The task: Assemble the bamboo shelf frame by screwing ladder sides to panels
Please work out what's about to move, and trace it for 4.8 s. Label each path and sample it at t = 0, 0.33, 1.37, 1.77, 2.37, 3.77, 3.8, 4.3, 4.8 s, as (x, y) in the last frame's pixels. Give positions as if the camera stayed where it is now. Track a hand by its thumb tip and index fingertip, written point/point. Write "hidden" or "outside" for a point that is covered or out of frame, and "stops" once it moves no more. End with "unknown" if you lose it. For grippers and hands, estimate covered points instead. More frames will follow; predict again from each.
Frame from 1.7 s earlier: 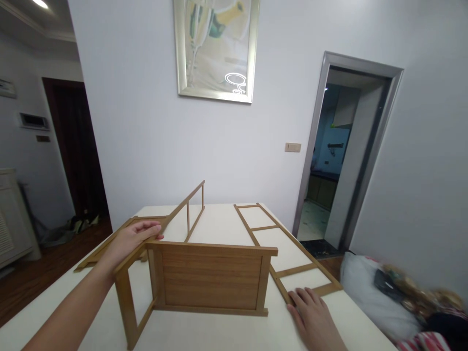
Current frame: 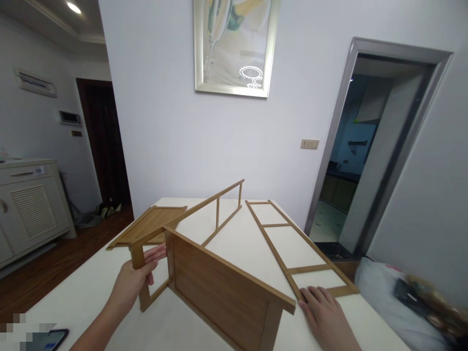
bamboo ladder side with attached shelf panel: (196, 258) (196, 262) (197, 247) (200, 245) (201, 242) (201, 242) (201, 242) (201, 242) (203, 246)
bamboo ladder side frame: (288, 241) (288, 241) (292, 250) (294, 252) (293, 252) (289, 259) (287, 259) (271, 264) (268, 263)
left hand: (159, 260)/(163, 246) (168, 257)/(153, 259) (166, 233)/(160, 252) (168, 241)/(151, 236) (272, 294)/(264, 258) (245, 275)/(255, 263) (245, 275)/(255, 264) (243, 278)/(252, 255) (227, 318)/(223, 299)
right hand: (300, 300)/(300, 290) (301, 300)/(300, 290) (294, 318)/(295, 318) (292, 318)/(294, 319) (290, 320)/(292, 318) (301, 295)/(290, 291) (298, 297)/(287, 292) (263, 310)/(257, 297) (254, 318)/(254, 305)

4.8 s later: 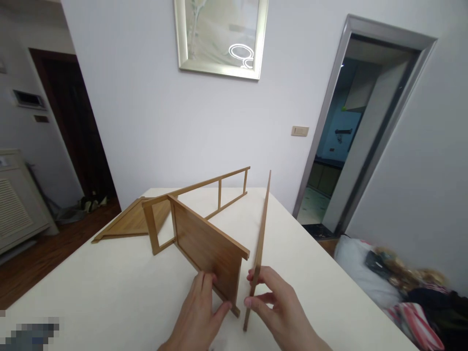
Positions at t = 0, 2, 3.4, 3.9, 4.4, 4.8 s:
bamboo ladder side with attached shelf panel: (195, 232) (198, 213) (192, 209) stops
bamboo ladder side frame: (260, 244) (256, 231) (253, 244) (250, 246) (249, 243) (263, 259)
left hand: (221, 295)/(217, 280) (211, 291)/(209, 260) (176, 288)/(176, 282) (182, 279)/(183, 287) (182, 279)/(184, 289) (180, 296)/(172, 316)
right hand: (247, 293)/(247, 282) (206, 280)/(204, 264) (233, 279)/(225, 279) (207, 292)/(203, 292) (212, 288)/(209, 292) (211, 288)/(207, 292)

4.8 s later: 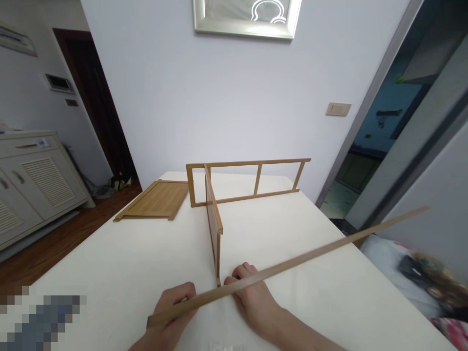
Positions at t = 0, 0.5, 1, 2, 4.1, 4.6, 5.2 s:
bamboo ladder side frame: (292, 263) (323, 290) (320, 292) (309, 257) (332, 301) (284, 252) (284, 246)
left hand: (197, 295)/(188, 313) (202, 311)/(189, 333) (201, 318)/(188, 336) (185, 280)/(170, 310) unknown
right hand: (230, 286)/(226, 290) (230, 285)/(223, 285) (230, 286)/(223, 283) (217, 325)/(221, 296) (230, 302)/(239, 318) (230, 293)/(238, 295) (237, 291)/(241, 287)

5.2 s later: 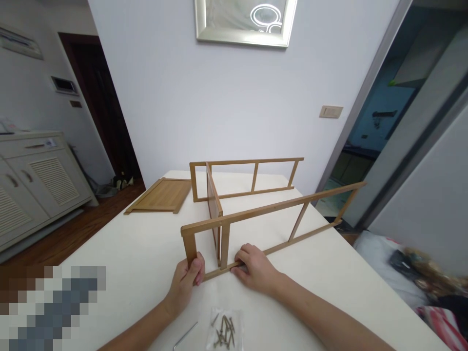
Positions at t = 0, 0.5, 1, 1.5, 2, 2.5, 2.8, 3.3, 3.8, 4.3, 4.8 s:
bamboo ladder side frame: (274, 230) (272, 225) (274, 226) (280, 228) (282, 231) (290, 242) stops
left hand: (198, 255)/(199, 275) (194, 252)/(194, 271) (203, 245)/(194, 264) (209, 249)/(210, 253) (211, 255)/(214, 249) (205, 263)/(209, 261) (206, 263)/(210, 262) stops
right hand: (235, 268)/(239, 265) (221, 264)/(223, 268) (222, 263)/(224, 269) (224, 262)/(226, 269) (223, 263)/(229, 273) (221, 273)/(225, 284) (221, 273)/(224, 283) (220, 275)/(222, 283) (231, 288)/(228, 291) (231, 315)/(224, 320) (234, 317)/(224, 324)

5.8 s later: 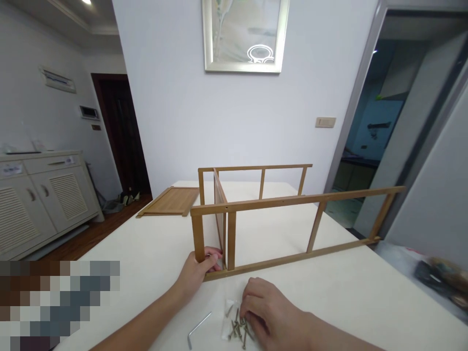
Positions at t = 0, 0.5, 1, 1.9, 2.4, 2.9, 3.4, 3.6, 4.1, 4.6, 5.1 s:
metal screw: hidden hidden hidden (242, 316) (242, 312) (242, 301) (228, 215) stops
left hand: (219, 254)/(220, 258) (219, 250)/(220, 257) (215, 249)/(215, 263) (216, 250)/(214, 266) (215, 250)/(209, 273) stops
right hand: (252, 316)/(245, 322) (256, 327)/(249, 327) (259, 332)/(248, 328) (254, 317)/(251, 319) (255, 313)/(254, 315) (255, 304)/(254, 312) (239, 217)/(235, 226) (238, 214)/(237, 224) (236, 213)/(234, 223) (233, 209)/(232, 216) (231, 216)/(233, 220)

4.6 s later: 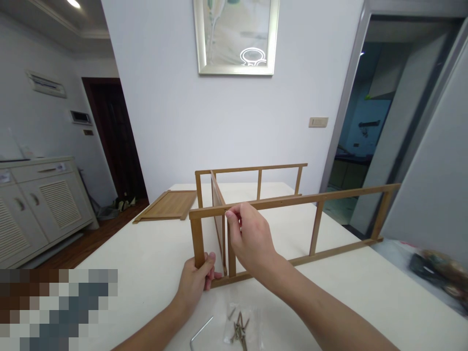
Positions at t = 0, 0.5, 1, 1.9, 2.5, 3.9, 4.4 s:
left hand: (216, 251)/(211, 274) (216, 251)/(211, 274) (217, 252)/(211, 273) (218, 253)/(210, 271) (218, 251)/(211, 267) (226, 216)/(226, 208) (227, 216)/(229, 216)
right hand: (232, 211)/(230, 218) (229, 218)/(231, 222) (252, 263)/(250, 262) (245, 268)/(245, 274) stops

